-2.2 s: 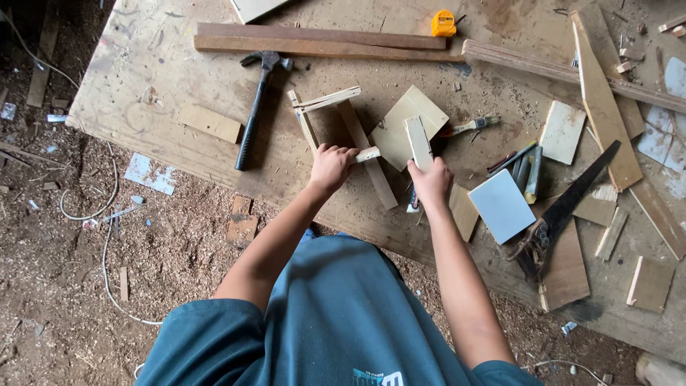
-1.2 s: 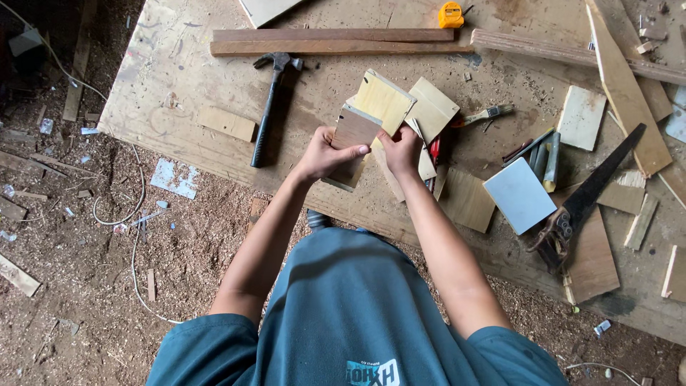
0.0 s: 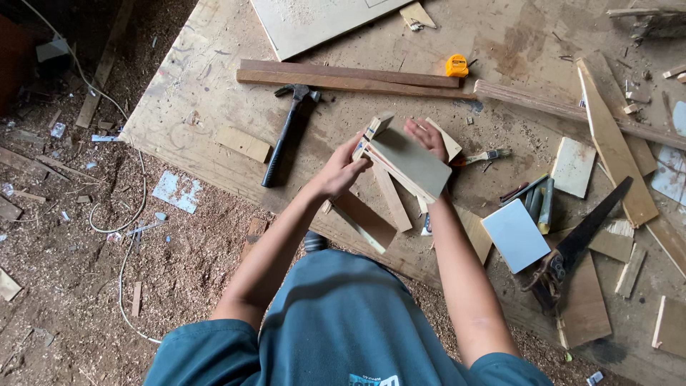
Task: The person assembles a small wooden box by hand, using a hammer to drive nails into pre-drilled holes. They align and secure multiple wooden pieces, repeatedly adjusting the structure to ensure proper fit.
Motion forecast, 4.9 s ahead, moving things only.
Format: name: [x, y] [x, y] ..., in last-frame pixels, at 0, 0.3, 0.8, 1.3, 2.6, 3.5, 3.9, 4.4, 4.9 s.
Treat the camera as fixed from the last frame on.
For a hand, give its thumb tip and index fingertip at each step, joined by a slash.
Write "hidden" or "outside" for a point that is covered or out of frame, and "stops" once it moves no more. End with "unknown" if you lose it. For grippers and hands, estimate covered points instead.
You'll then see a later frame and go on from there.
wooden box frame (long board with brown panel): [354, 182] [352, 154] [330, 157] [328, 169] [338, 174] [348, 161] [350, 154] [370, 137] [370, 135]
yellowish square plywood panel: [409, 163] [393, 147] [373, 162] [364, 175] [363, 183] [344, 196] [343, 190] [343, 177] [340, 180]
red claw hammer: [427, 222] [427, 222] [427, 222] [427, 222] [433, 186] [479, 186] [399, 187] [385, 193] [375, 187]
left hand: [366, 161]/[374, 125] [360, 157]/[365, 106] [359, 165]/[380, 129] [348, 174]/[373, 147] [351, 196]/[373, 155] [332, 162]/[357, 142] [352, 168]/[351, 169] [365, 150]/[359, 158] [364, 152]/[360, 157]
right hand: [420, 138]/[419, 127] [437, 148]/[424, 150] [366, 172]/[371, 154] [353, 183]/[354, 173] [415, 198]/[436, 191] [462, 179]/[462, 184] [391, 186]/[394, 192] [382, 196]/[383, 191] [376, 195]/[378, 187]

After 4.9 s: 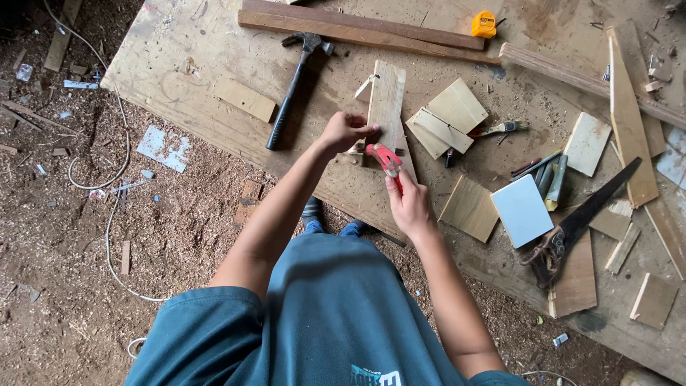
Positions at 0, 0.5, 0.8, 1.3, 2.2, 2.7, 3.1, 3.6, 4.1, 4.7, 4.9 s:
wooden box frame (long board with brown panel): [386, 110] [385, 113] [384, 114] [368, 112] [361, 119] [354, 96] [347, 112] [356, 113] [359, 110] [357, 106] [346, 114]
yellowish square plywood panel: [349, 157] [349, 158] [349, 156] [388, 161] [375, 168] [382, 161] [380, 174] [380, 175] [393, 173] [378, 167] [372, 173]
red claw hammer: [392, 172] [401, 172] [415, 171] [440, 189] [414, 186] [403, 202] [407, 182] [399, 171] [423, 167] [422, 181] [421, 182]
left hand: [378, 129]/[372, 133] [378, 129]/[373, 133] [376, 130]/[373, 133] [350, 119]/[362, 125] [363, 133]/[357, 120] [357, 117]/[358, 113] [344, 95]/[356, 109] [374, 110]/[367, 114] [365, 110]/[368, 101] [367, 108]/[362, 98] [359, 107]/[351, 104]
right hand: [390, 179]/[392, 169] [394, 175]/[394, 164] [412, 174]/[408, 177] [427, 187]/[437, 188] [400, 174]/[407, 175] [396, 167]/[395, 174] [379, 187]/[388, 168] [387, 195]/[397, 166] [399, 188]/[410, 168] [404, 179]/[411, 174] [398, 182]/[409, 177]

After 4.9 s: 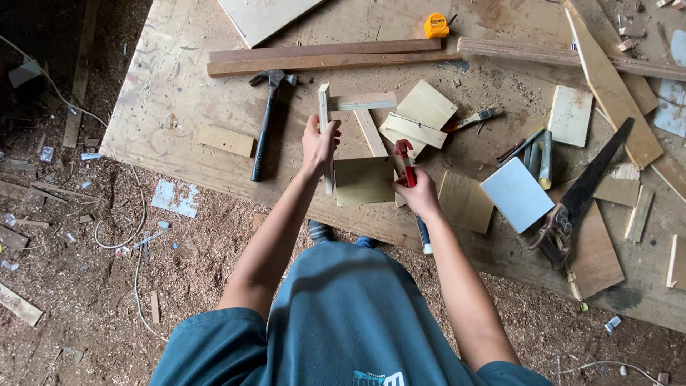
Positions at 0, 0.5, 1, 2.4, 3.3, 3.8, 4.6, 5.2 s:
wooden box frame (long board with brown panel): [326, 131] [326, 134] [340, 139] [336, 112] [354, 102] [363, 102] [366, 117] [372, 106]
yellowish square plywood panel: [364, 181] [358, 180] [361, 193] [379, 173] [388, 163] [360, 155] [363, 165] [370, 175]
red claw hammer: [411, 180] [438, 171] hidden [416, 184] stops
left hand: [336, 122]/[330, 121] [333, 129]/[332, 121] [350, 138]/[351, 120] [350, 107]/[348, 103] [355, 120]/[359, 112] [364, 119]/[355, 102] [369, 129]/[358, 116] [371, 125]/[356, 119]
right hand: [393, 185]/[404, 178] [433, 177]/[443, 168] [396, 160]/[422, 131] [388, 170]/[389, 171] [392, 170]/[406, 157] [355, 150]/[362, 148] [362, 165]/[370, 164] [361, 162]/[375, 157]

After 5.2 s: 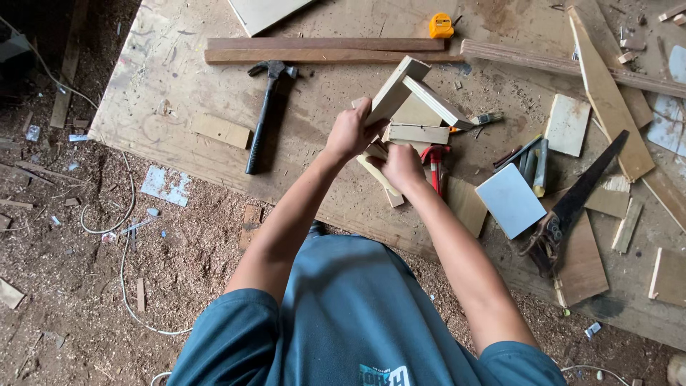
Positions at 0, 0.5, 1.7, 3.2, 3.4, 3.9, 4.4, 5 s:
wooden box frame (long board with brown panel): [387, 102] [391, 104] [325, 30] [330, 124] [330, 128] [339, 142] [341, 163] [348, 190]
yellowish square plywood panel: [377, 170] [374, 184] [397, 178] [369, 174] [370, 171] [426, 160] [421, 169] [421, 169]
red claw hammer: [435, 176] [435, 176] [435, 176] [440, 171] [421, 165] [499, 174] [422, 199] [405, 207]
left hand: [385, 121]/[369, 113] [387, 118]/[371, 112] [319, 57]/[307, 61] [333, 135]/[331, 136] [332, 137]/[330, 140] [342, 156]/[338, 149] [347, 174]/[339, 169] [352, 209]/[341, 210]
right hand: [370, 158]/[384, 154] [364, 156]/[376, 155] [392, 163]/[405, 156] [389, 183]/[407, 188] [374, 180]/[391, 180] [451, 167]/[463, 175] [380, 198]/[386, 198] [374, 212]/[380, 214]

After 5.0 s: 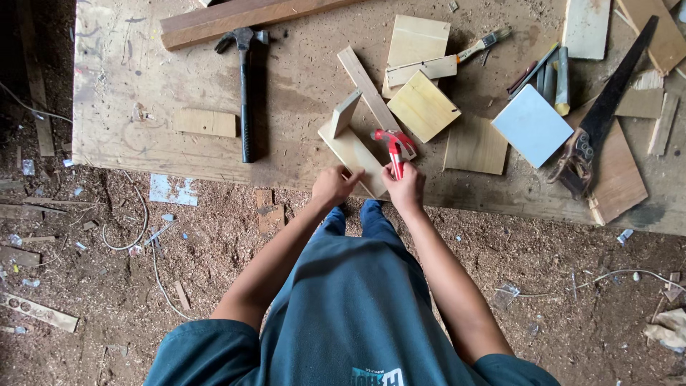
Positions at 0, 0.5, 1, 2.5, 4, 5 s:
wooden box frame (long board with brown panel): [352, 153] [363, 167] stops
red claw hammer: [397, 163] [407, 182] [406, 189] [413, 221] [421, 214] [414, 217]
left hand: [361, 172]/[351, 176] [367, 190]/[386, 165] [363, 191]/[388, 167] [368, 179]/[379, 152] stops
right hand: [384, 169]/[390, 170] [394, 186]/[400, 187] [393, 189]/[399, 191] [402, 221]/[398, 228] [404, 219]/[401, 221] [395, 218]/[394, 220]

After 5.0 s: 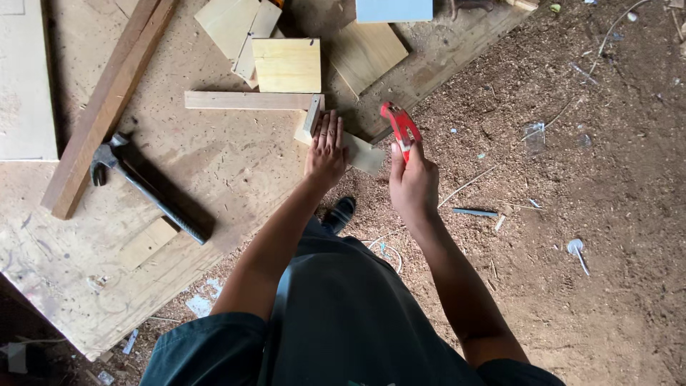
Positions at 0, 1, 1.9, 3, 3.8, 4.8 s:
wooden box frame (long board with brown panel): [340, 146] [340, 148] [341, 145] [330, 112] [279, 64] [261, 97]
red claw hammer: [404, 139] [410, 156] [390, 157] [453, 121] [334, 14] [294, 63]
left hand: [347, 149]/[338, 120] [348, 152]/[338, 120] [352, 150]/[342, 121] [336, 113]/[333, 108] [246, 37]/[266, 37] [225, 72]/[243, 68]
right hand: [390, 156]/[394, 158] [393, 162]/[396, 161] [386, 167]/[391, 176] [434, 117]/[438, 118] [333, 25]/[330, 13] [295, 70]/[292, 68]

